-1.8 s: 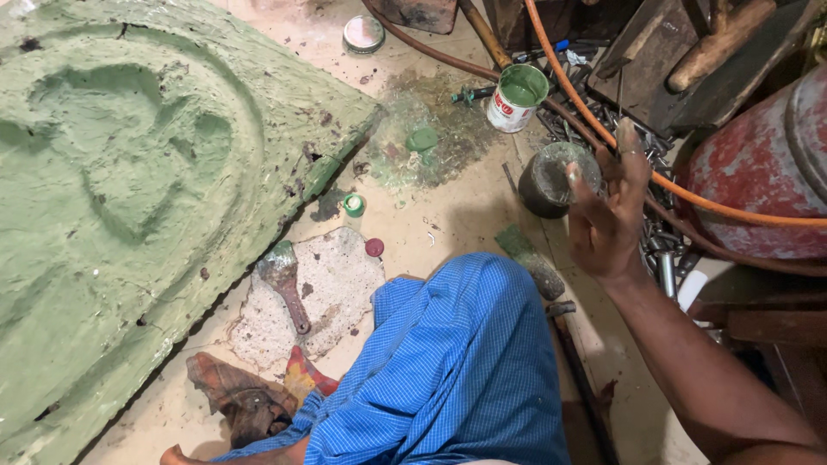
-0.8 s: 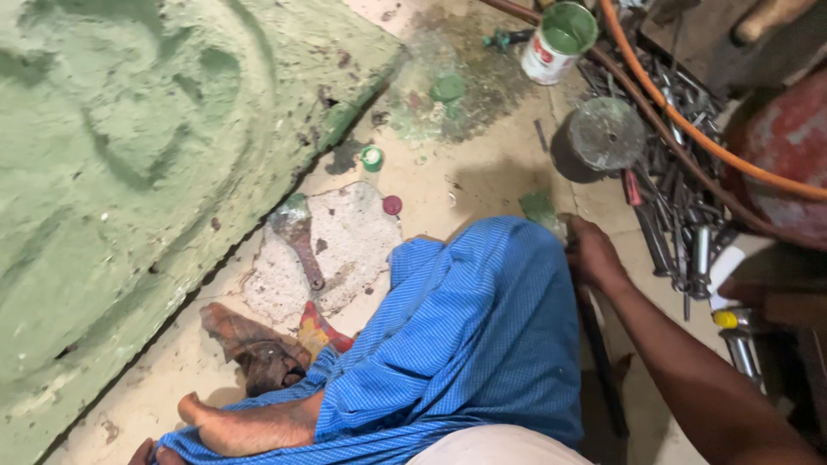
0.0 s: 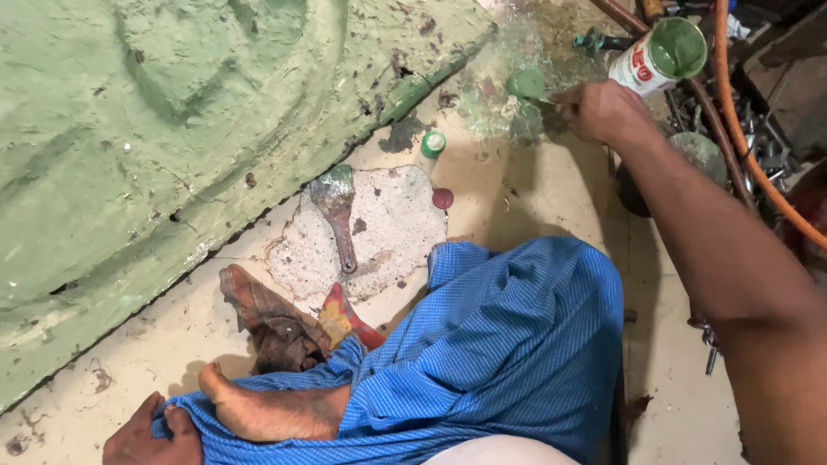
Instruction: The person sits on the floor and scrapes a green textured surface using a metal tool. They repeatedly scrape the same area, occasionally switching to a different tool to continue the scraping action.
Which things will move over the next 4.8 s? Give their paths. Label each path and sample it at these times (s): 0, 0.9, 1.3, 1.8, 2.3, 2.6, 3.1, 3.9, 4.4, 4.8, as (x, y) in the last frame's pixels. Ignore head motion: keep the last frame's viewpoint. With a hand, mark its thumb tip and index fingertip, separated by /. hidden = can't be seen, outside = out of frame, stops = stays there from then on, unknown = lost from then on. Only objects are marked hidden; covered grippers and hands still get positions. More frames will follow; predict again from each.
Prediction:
flat metal scraper with green putty on its blade: (550, 103) (521, 94) (497, 106) (542, 79) (548, 93) (549, 89) (521, 123) (526, 147) (509, 152) (539, 86)
right hand: (564, 112)/(560, 97) (542, 114)/(546, 110) (514, 109)/(522, 98) (551, 95)/(547, 81) (564, 102)/(565, 83) (561, 113)/(568, 98) (542, 132)/(534, 94) (546, 147)/(536, 139) (524, 186)/(519, 148) (563, 93)/(551, 70)

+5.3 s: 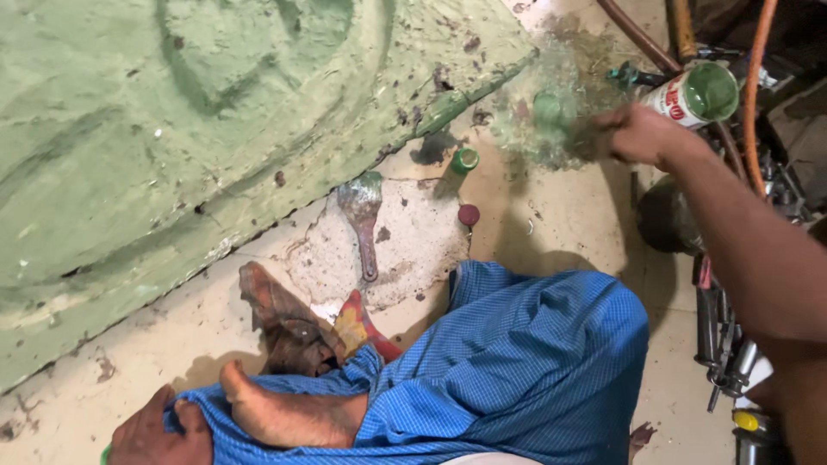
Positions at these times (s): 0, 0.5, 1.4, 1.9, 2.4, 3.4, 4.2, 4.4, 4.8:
flat metal scraper with green putty on its blade: (588, 133) (586, 148) (552, 156) (581, 111) (548, 138) (565, 141) (580, 103) (567, 160) (554, 182)
right hand: (592, 150)/(578, 135) (599, 170)/(590, 147) (549, 189)/(552, 144) (589, 126)/(579, 105) (558, 154)/(561, 114) (567, 158)/(565, 142) (575, 137)/(575, 125) (586, 179)/(570, 162) (551, 205)/(551, 161)

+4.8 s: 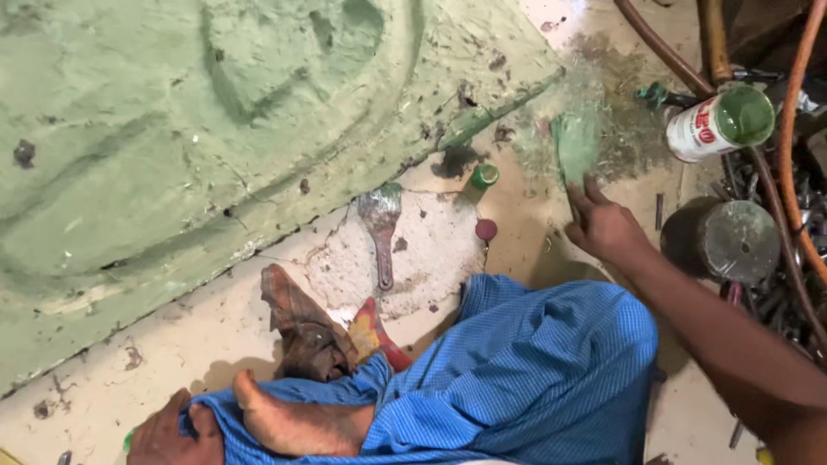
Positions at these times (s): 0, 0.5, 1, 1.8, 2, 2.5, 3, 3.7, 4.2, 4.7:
flat metal scraper with green putty on its blade: (571, 196) (558, 137) (576, 125) (613, 106) (596, 170) (580, 198) (600, 141) (577, 181) (576, 196) (565, 115)
right hand: (568, 220)/(569, 175) (576, 156)/(570, 134) (592, 136)/(579, 112) (623, 132)/(637, 124) (614, 183)/(614, 178) (586, 228)/(588, 191) (596, 175)/(595, 159) (591, 191)/(580, 180) (572, 216)/(578, 182) (570, 130)/(572, 112)

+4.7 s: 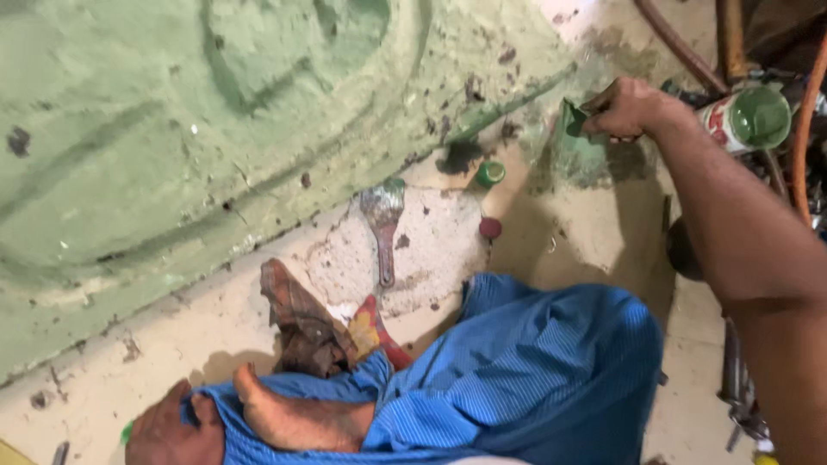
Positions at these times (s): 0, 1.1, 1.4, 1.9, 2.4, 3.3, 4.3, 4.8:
flat metal scraper with green putty on its blade: (580, 116) (612, 115) (608, 171) (590, 206) (596, 153) (589, 91) (624, 141) (607, 88)
right hand: (584, 132)/(587, 113) (622, 130)/(621, 101) (626, 191)/(614, 174) (593, 222)/(596, 182) (607, 167)/(591, 162) (594, 113)/(596, 91) (626, 165)/(621, 153) (626, 98)/(613, 85)

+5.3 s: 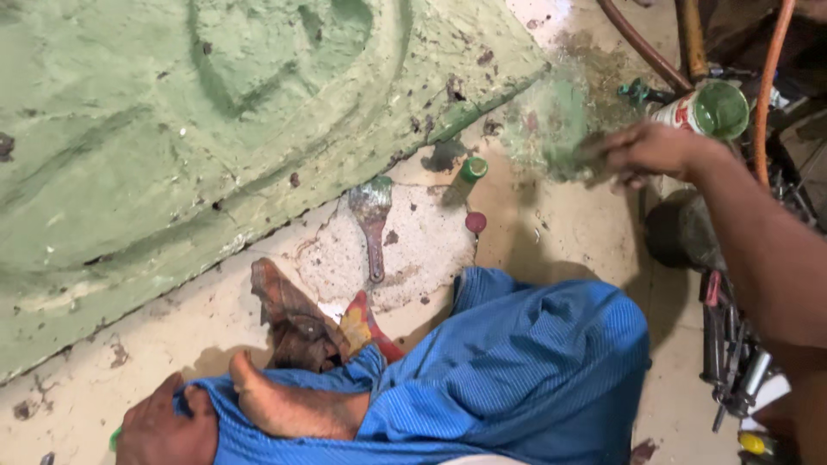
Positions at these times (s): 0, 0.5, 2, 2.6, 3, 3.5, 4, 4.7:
flat metal scraper with green putty on its blade: (581, 156) (549, 202) stops
left hand: (189, 392)/(173, 385) (190, 395)/(170, 387) (221, 311)/(189, 298) (245, 269)/(231, 253) (246, 262)/(226, 243) (201, 266)/(252, 238) (174, 280)/(219, 256) (174, 281)/(223, 250)
right hand: (599, 167)/(584, 161) (594, 202)/(601, 185) (388, 214)/(360, 168) (286, 231)/(246, 224) (288, 232)/(245, 232) (256, 263)/(238, 230) (287, 247)/(237, 242) (239, 271)/(193, 260)

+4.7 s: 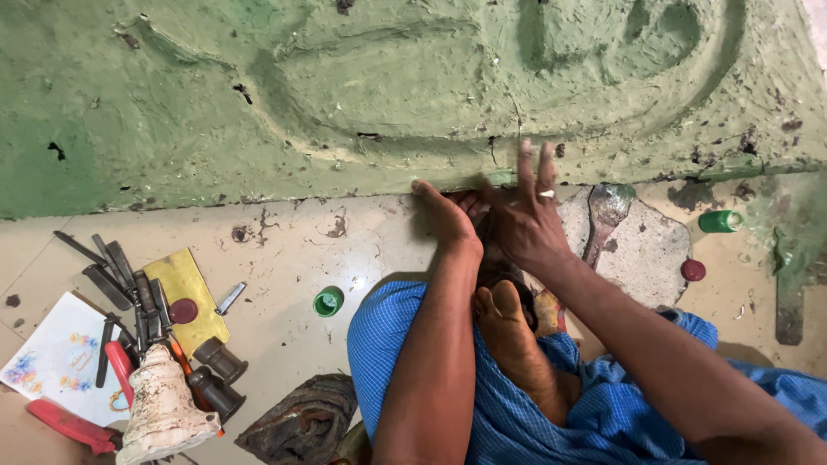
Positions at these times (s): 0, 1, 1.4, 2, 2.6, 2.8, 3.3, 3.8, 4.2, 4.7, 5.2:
left hand: (416, 185)/(444, 179) (413, 184)/(422, 181) (409, 182)/(420, 183) (407, 183)/(427, 179) (410, 183)/(422, 182) (410, 182)/(424, 182) (411, 184)/(423, 182) (411, 181)/(432, 177) (413, 182)/(435, 178) (412, 184)/(430, 182) (415, 182)/(419, 183)
right hand: (500, 207)/(477, 178) (543, 181)/(499, 159) (577, 153)/(515, 148) (507, 181)/(485, 148) (551, 158)/(488, 162) (573, 154)/(512, 159) (499, 181)/(472, 165) (541, 183)/(496, 161) (515, 202)/(491, 174) (552, 205)/(512, 178) (544, 213)/(509, 181)

